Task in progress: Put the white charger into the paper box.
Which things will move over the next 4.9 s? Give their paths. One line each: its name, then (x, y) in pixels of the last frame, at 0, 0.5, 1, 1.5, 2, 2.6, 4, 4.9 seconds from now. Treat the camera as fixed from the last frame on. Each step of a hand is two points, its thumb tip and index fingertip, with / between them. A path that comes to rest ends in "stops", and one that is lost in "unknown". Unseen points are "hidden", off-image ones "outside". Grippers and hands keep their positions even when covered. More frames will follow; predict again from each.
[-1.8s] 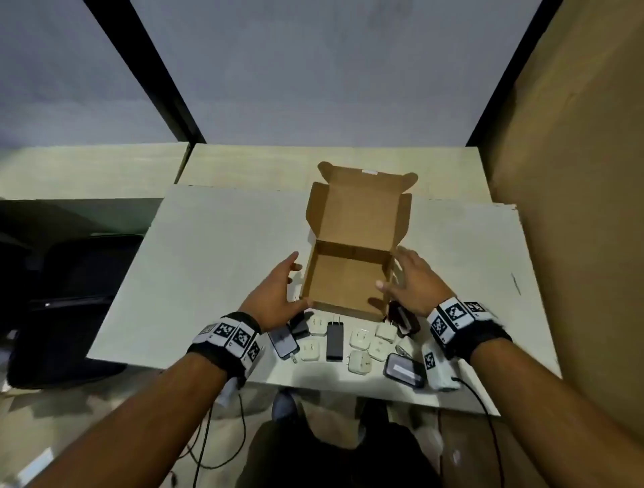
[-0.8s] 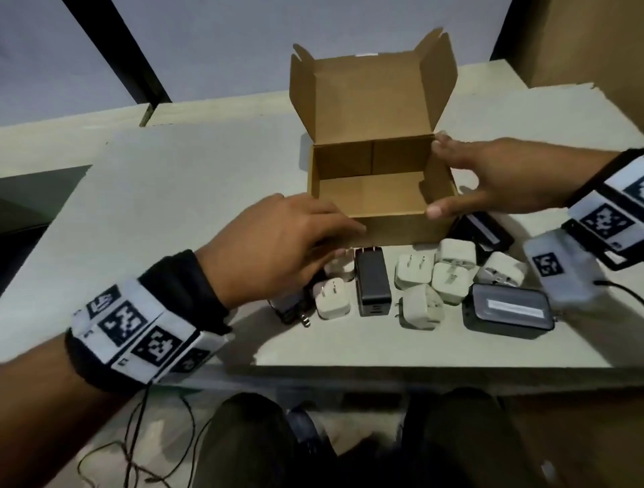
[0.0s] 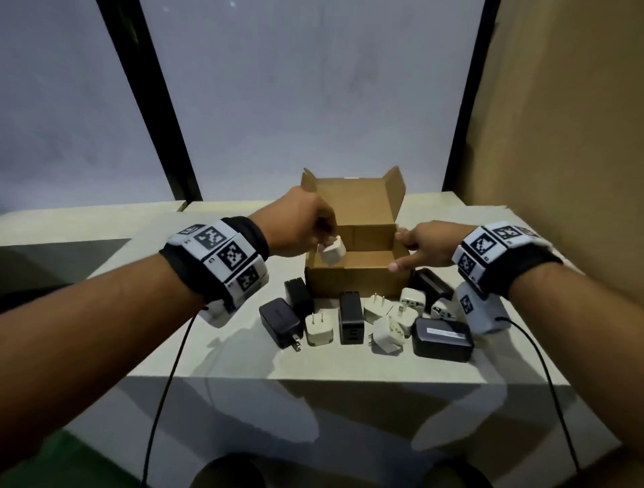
white plug charger: (319, 328) (319, 328) (319, 328) (319, 328) (319, 328) (320, 328) (346, 253) (343, 252)
left hand: (327, 236)/(332, 231) (334, 243)/(338, 238) (331, 247)/(323, 240) (335, 249)/(323, 238) (346, 284)/(333, 276) (336, 338)/(335, 307) (349, 259)/(344, 255) (362, 251)/(357, 236)
right hand: (386, 265)/(398, 240) (387, 267)/(395, 237) (386, 267)/(395, 239) (387, 267)/(394, 238) (385, 256)/(395, 221) (383, 263)/(400, 227) (379, 269)/(393, 244) (381, 267)/(396, 244)

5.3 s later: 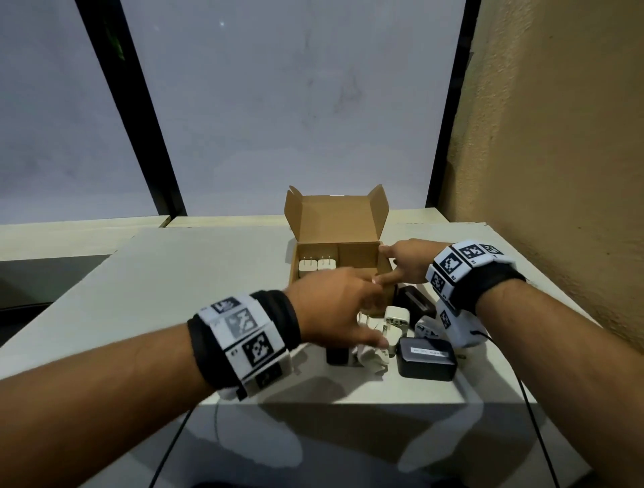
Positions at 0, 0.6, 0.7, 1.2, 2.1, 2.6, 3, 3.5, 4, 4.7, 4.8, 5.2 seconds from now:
white plug charger: (372, 357) (380, 348) (381, 329) (350, 249) (352, 261) (353, 267) (347, 267) stops
white plug charger: (373, 324) (373, 324) (373, 324) (373, 324) (373, 324) (373, 324) (373, 324) (373, 324) (367, 319) (367, 251) (368, 253) (370, 261)
left hand: (392, 342)/(383, 308) (393, 364)/(375, 329) (390, 342)/(381, 312) (357, 264)/(359, 228) (357, 274)/(344, 260) (354, 273)/(354, 262) (351, 271)/(348, 258) (372, 314)/(372, 303) (370, 328)/(381, 307) (366, 262)/(370, 242) (365, 261)/(370, 245) (370, 264)/(372, 249)

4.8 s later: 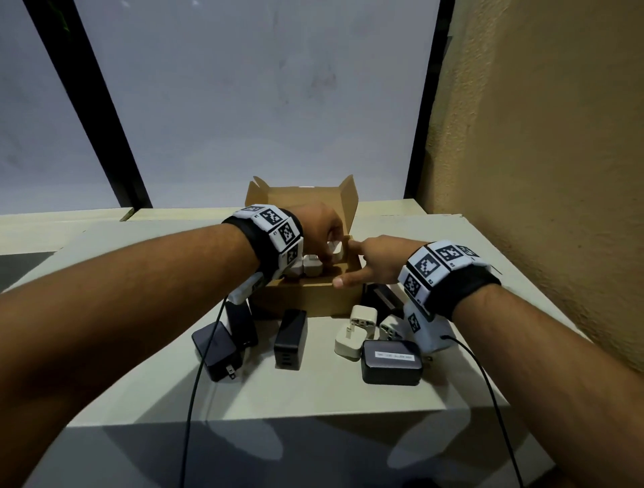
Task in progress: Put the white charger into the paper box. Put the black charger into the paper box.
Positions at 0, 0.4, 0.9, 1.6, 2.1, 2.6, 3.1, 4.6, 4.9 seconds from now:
white plug charger: (335, 248) (338, 256) (335, 260) (332, 264) stops
slim black charger: (291, 339) (291, 339) (291, 339) (291, 339) (291, 339) (291, 336) (294, 342) (272, 257) (268, 265)
left hand: (332, 257)/(338, 240) (337, 260)/(341, 243) (333, 260)/(328, 252) (339, 253)/(328, 238) (292, 291)/(296, 267) (294, 360)/(302, 310) (299, 367)/(304, 314) (274, 278)/(284, 234) (273, 282)/(281, 250)
right hand: (332, 283)/(346, 258) (332, 281)/(349, 258) (330, 282)/(343, 257) (331, 283)/(344, 256) (330, 281)/(351, 257) (331, 278)/(348, 239) (330, 280)/(352, 246) stops

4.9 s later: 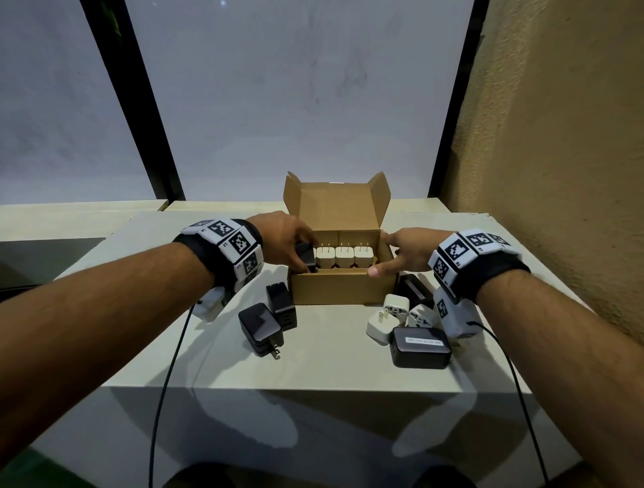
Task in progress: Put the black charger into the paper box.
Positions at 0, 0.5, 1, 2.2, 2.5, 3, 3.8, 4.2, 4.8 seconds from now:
slim black charger: (306, 255) (308, 262) (307, 264) (302, 268) stops
square black charger: (262, 329) (262, 329) (262, 329) (260, 331) (259, 333) (253, 334) (270, 284) (308, 248) (327, 247)
left hand: (312, 270)/(317, 241) (305, 271)/(317, 260) (310, 269)/(315, 252) (253, 347)/(273, 318) (244, 348)/(271, 315) (251, 347)/(274, 300) (272, 319)/(285, 259) (329, 276)/(318, 229) (343, 272)/(330, 231)

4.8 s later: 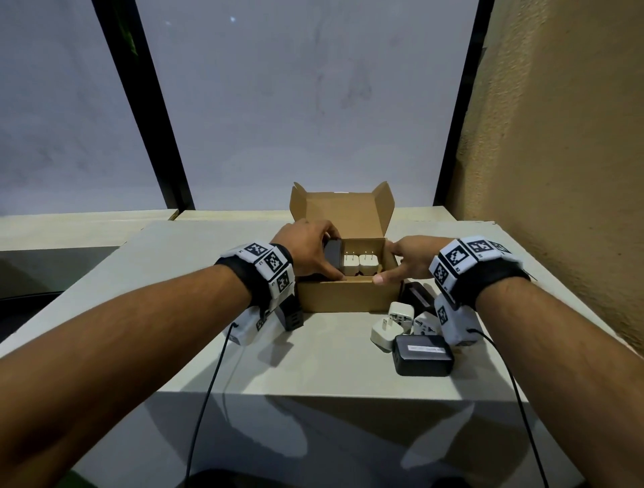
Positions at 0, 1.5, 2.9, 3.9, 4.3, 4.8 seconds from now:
square black charger: (333, 255) (328, 274) stops
black block charger: (291, 315) (291, 315) (291, 259) (347, 267) stops
left hand: (349, 279)/(336, 239) (335, 282)/(318, 273) (296, 283)/(298, 248) (343, 281)/(350, 259) (347, 281)/(348, 260) (345, 282)/(349, 273)

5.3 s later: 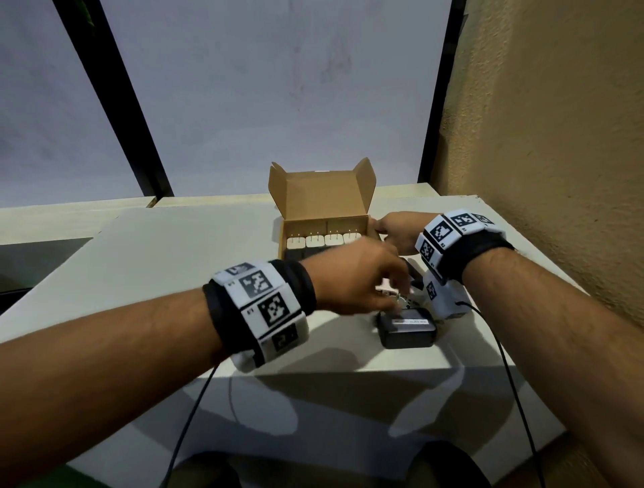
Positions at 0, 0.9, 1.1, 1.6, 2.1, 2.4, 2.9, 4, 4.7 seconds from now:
black charger with white label: (406, 329) (359, 328) (359, 253) (354, 232) (346, 242) (346, 246) (347, 247) hidden (348, 252)
left hand: (402, 306)/(405, 292) (344, 351)/(384, 304) (353, 285)/(369, 230) (359, 256)/(354, 212) (351, 260)/(355, 229) (347, 261)/(354, 237) (348, 259)/(354, 234) (397, 273)/(391, 269) (405, 311)/(422, 286)
right hand: (369, 250)/(377, 239) (357, 256)/(377, 241) (361, 257)/(375, 244) (356, 257)/(377, 242) (356, 257)/(378, 243) (356, 257)/(383, 245) (354, 256)/(377, 244) (373, 252)/(373, 234) (365, 253)/(371, 218)

